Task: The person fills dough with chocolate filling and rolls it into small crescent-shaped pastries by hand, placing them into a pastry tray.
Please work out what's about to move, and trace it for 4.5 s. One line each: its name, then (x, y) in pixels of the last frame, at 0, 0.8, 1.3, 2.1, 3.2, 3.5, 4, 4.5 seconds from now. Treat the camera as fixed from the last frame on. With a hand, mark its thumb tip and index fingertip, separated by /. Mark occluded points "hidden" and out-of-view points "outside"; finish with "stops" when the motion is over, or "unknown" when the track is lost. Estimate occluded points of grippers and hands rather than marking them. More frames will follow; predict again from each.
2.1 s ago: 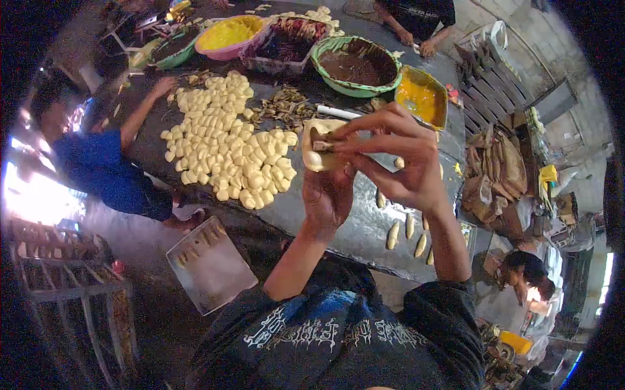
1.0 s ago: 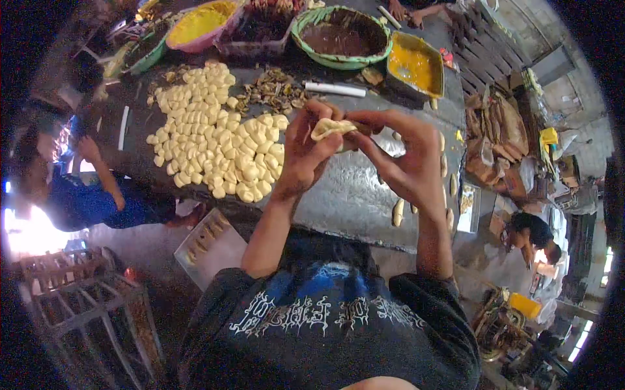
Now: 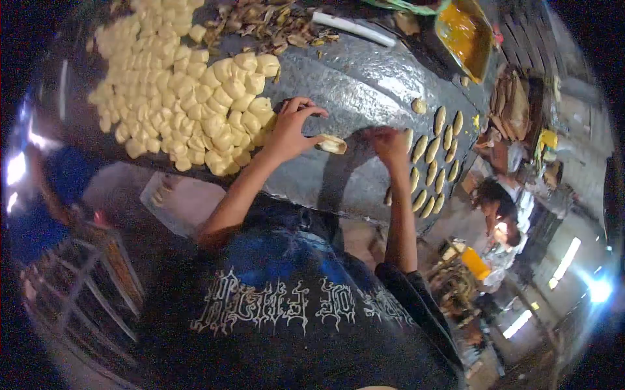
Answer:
filled dough pastry: (332, 145) (329, 145) (327, 144) (334, 130) (336, 123) (340, 104) (429, 101) (410, 95)
white rolling pin: (354, 28) (328, 147) (331, 133) (364, 70) stops
left hand: (322, 135)/(324, 113) (321, 149)/(320, 124) (325, 116)/(321, 89) (322, 153)/(329, 140) (333, 128)/(338, 103) (334, 106)/(333, 77) (315, 149)/(313, 126) (307, 126)/(313, 106)
right hand: (362, 141)/(374, 134) (353, 159)/(342, 141) (343, 128)/(353, 104) (340, 160)/(341, 149) (337, 132)/(345, 107) (352, 118)/(350, 103) (436, 112)/(436, 109) (414, 116)/(423, 109)

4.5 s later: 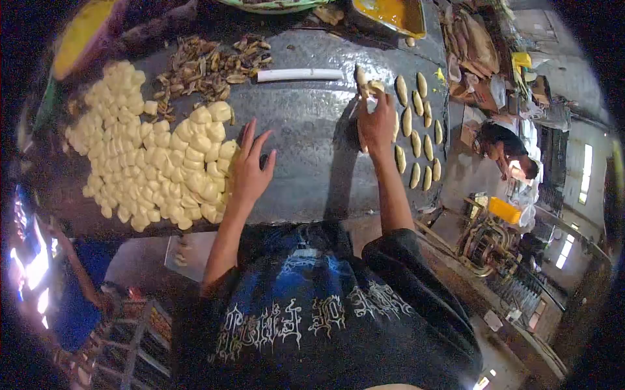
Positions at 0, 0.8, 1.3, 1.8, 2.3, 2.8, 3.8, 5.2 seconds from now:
small dough lump: (376, 88) (337, 164) (271, 205) (243, 178) (179, 116) hidden hidden hidden
filled dough pastry: hidden hidden hidden (214, 121) (235, 114) (342, 128) (370, 167) (415, 143)
left hand: (273, 152)/(270, 132) (311, 196)/(308, 183) (262, 215)/(268, 204) (246, 191)/(237, 176) (185, 118)/(175, 110) (224, 131)/(201, 116) (283, 130)/(276, 116) (361, 171)/(300, 112)
right hand: (369, 99)/(375, 89) (344, 184)/(340, 162) (380, 177)/(374, 166) (251, 135)/(241, 122) (256, 111)/(264, 112) (340, 142)/(352, 130) (368, 170)/(364, 160) (430, 129)/(391, 122)

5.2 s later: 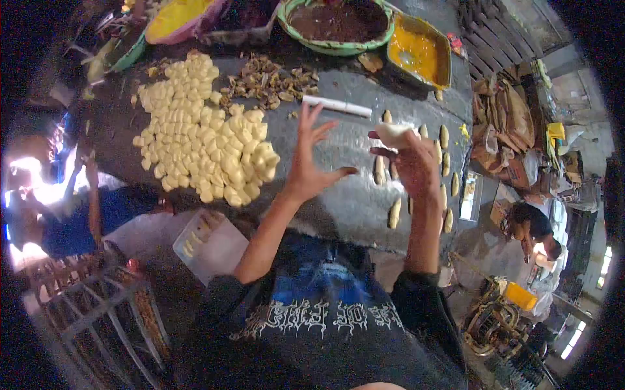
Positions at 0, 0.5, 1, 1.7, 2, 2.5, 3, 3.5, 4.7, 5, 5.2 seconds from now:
filled dough pastry: (394, 135) (340, 57) (312, 27) (350, 143) (324, 156) (226, 124) (204, 105) (211, 114) (359, 357) (319, 219) (294, 146)
brown filling slice: hidden hidden hidden hidden hidden hidden (248, 85) (223, 85) hidden hidden hidden
left hand: (356, 168)/(314, 106) (270, 127)/(260, 101) (277, 111)/(275, 92) (318, 142)/(330, 140) (290, 161)/(303, 144) (218, 136)/(223, 121) (196, 120)/(204, 107) (200, 131)/(209, 112) (364, 346)/(334, 238) (330, 208)/(298, 145) (304, 152)/(296, 129)
right hand: (414, 133)/(384, 129) (334, 37)/(340, 36) (320, 20)/(314, 26) (373, 153)/(353, 157) (344, 177)/(337, 170) (273, 82)/(275, 79) (253, 90)/(251, 85) (228, 87)/(227, 80) (380, 311)/(398, 319) (358, 210)/(359, 185) (325, 160)/(326, 145)

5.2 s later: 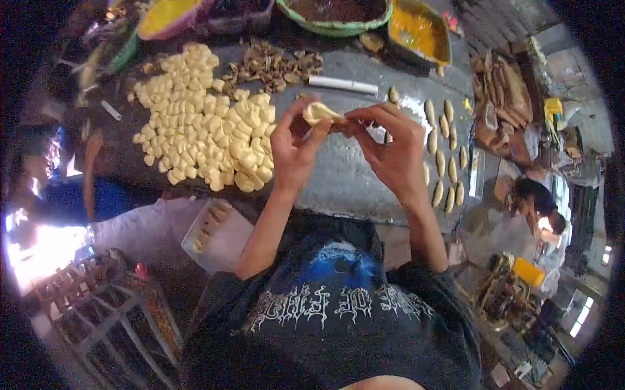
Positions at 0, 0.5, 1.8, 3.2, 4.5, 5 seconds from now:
white rolling pin: (344, 85) (344, 85) (341, 87) (333, 120) (336, 94) (336, 94)
filled dough pastry: (322, 114) (331, 150) (327, 144) (327, 144) (330, 133) (331, 130)
left hand: (327, 123)/(316, 101) (329, 155)/(321, 152) (315, 136)/(311, 128) (316, 101)/(309, 86) (325, 151)/(326, 136) (331, 139)/(322, 117)
right hand: (351, 128)/(352, 113) (338, 146)/(342, 141) (352, 95)/(346, 81) (336, 103)/(352, 77) (341, 161)/(336, 138) (334, 132)/(346, 110)

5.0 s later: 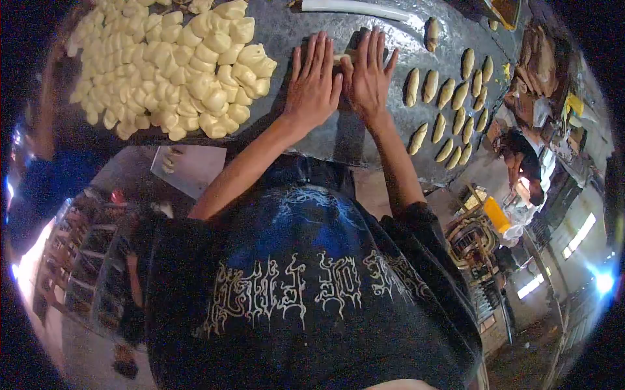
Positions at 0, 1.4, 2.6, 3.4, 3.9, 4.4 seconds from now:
filled dough pastry: (341, 61) (406, 90) (453, 44) stops
soft dough piece: hidden hidden (242, 38) (407, 170) (373, 101) outside
left hand: (339, 75)/(329, 41) (322, 129)/(321, 104) (242, 96)/(244, 85) (400, 169)/(398, 155) (453, 176)/(445, 165) outside
right hand: (344, 62)/(367, 35) (420, 86)/(403, 79) (232, 37)/(255, 9) (400, 181)/(417, 152) (382, 145)/(374, 121) (345, 23)/(327, 11)

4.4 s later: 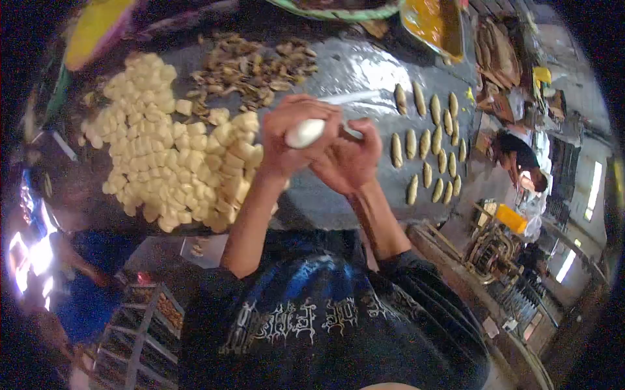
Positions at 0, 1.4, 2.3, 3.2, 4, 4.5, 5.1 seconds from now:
soft dough piece: (306, 133) outside (405, 174) (240, 155) (202, 154) (233, 195) (236, 179)
left hand: (336, 120)/(331, 121) (235, 87)/(241, 72) (390, 191)/(406, 170) (223, 179)/(228, 152) (188, 173)/(191, 151) (214, 214)/(219, 186) (219, 195)/(223, 173)
right hand: (337, 131)/(321, 118) outside (441, 237)/(454, 215) (351, 103)/(348, 90) (299, 59)/(292, 49) (295, 63)/(293, 55) (291, 69)/(297, 63)

